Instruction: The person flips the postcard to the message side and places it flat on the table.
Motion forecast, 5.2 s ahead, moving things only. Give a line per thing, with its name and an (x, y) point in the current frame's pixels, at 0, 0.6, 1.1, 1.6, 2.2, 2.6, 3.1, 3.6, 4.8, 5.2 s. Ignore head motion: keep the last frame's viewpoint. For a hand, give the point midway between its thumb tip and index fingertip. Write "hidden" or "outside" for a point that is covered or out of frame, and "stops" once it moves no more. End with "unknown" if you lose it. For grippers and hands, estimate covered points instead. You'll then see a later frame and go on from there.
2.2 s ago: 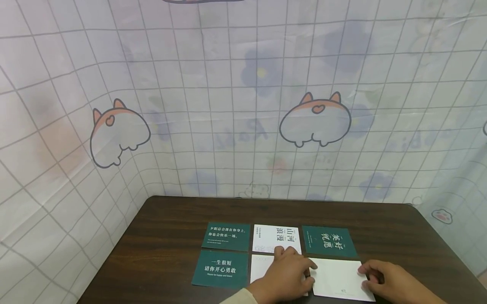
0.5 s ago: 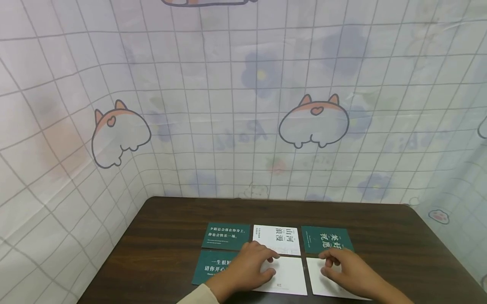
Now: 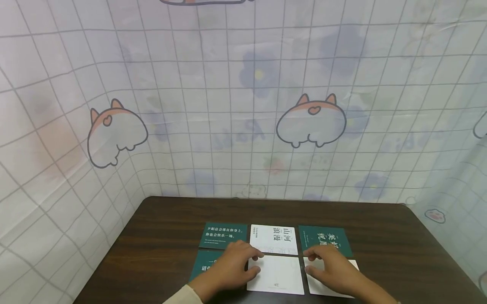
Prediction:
left hand: (261, 259) (245, 255) (230, 253) (217, 252) (203, 252) (201, 254) stops
right hand: (300, 259) (288, 258) (276, 257) (266, 255) (256, 256) (248, 258) (241, 259) stops

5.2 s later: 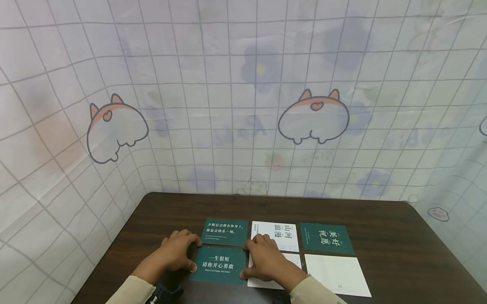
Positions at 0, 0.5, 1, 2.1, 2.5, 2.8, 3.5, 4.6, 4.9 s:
green postcard with large two-line text and white back: (218, 264) (218, 264) (218, 264) (219, 262) (220, 257) (220, 253) (219, 249) (217, 254) (216, 255)
left hand: (200, 253) (200, 253) (200, 253) (199, 243) (198, 244) (197, 242) (196, 240) (193, 247) (194, 246)

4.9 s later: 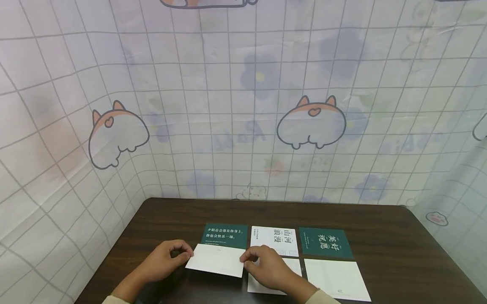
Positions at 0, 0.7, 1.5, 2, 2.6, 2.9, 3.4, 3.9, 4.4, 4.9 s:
green postcard with large two-line text and white back: (216, 260) (216, 269) stops
left hand: (194, 251) (196, 263) (197, 266) (197, 264) (198, 253) (198, 248) (197, 240) (200, 236) (203, 233) (204, 231)
right hand: (242, 259) (239, 270) (238, 271) (239, 269) (241, 258) (242, 250) (245, 239) (245, 235) stops

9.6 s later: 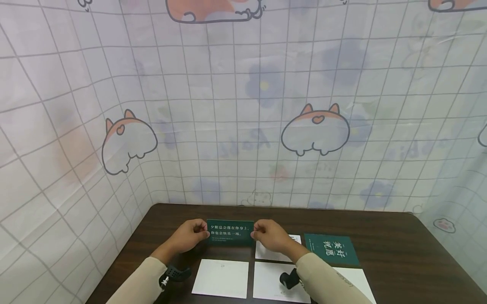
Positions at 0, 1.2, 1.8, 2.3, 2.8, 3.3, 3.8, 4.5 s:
green postcard with small long text lines and white back: (231, 233) (230, 236) (230, 238) (228, 241) stops
left hand: (208, 230) (208, 228) (211, 232) (211, 234) (211, 236) (210, 238) (210, 240) (218, 236)
right hand: (253, 232) (252, 233) (249, 236) (248, 241) (246, 242) (246, 243) (246, 243) (251, 239)

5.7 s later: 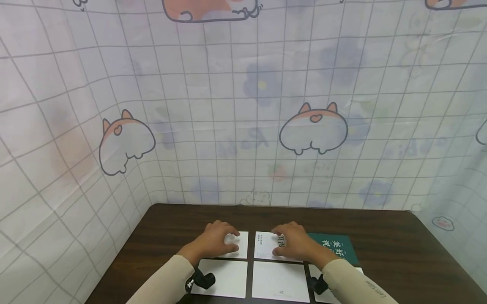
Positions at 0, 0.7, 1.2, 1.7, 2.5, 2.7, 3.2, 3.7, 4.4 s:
left hand: (238, 238) (245, 238) (250, 239) (253, 238) (255, 239) (255, 239) (255, 239) (256, 235) (255, 229)
right hand: (270, 239) (280, 240) (287, 240) (293, 241) (293, 242) (292, 242) (293, 241) (293, 240) (296, 232)

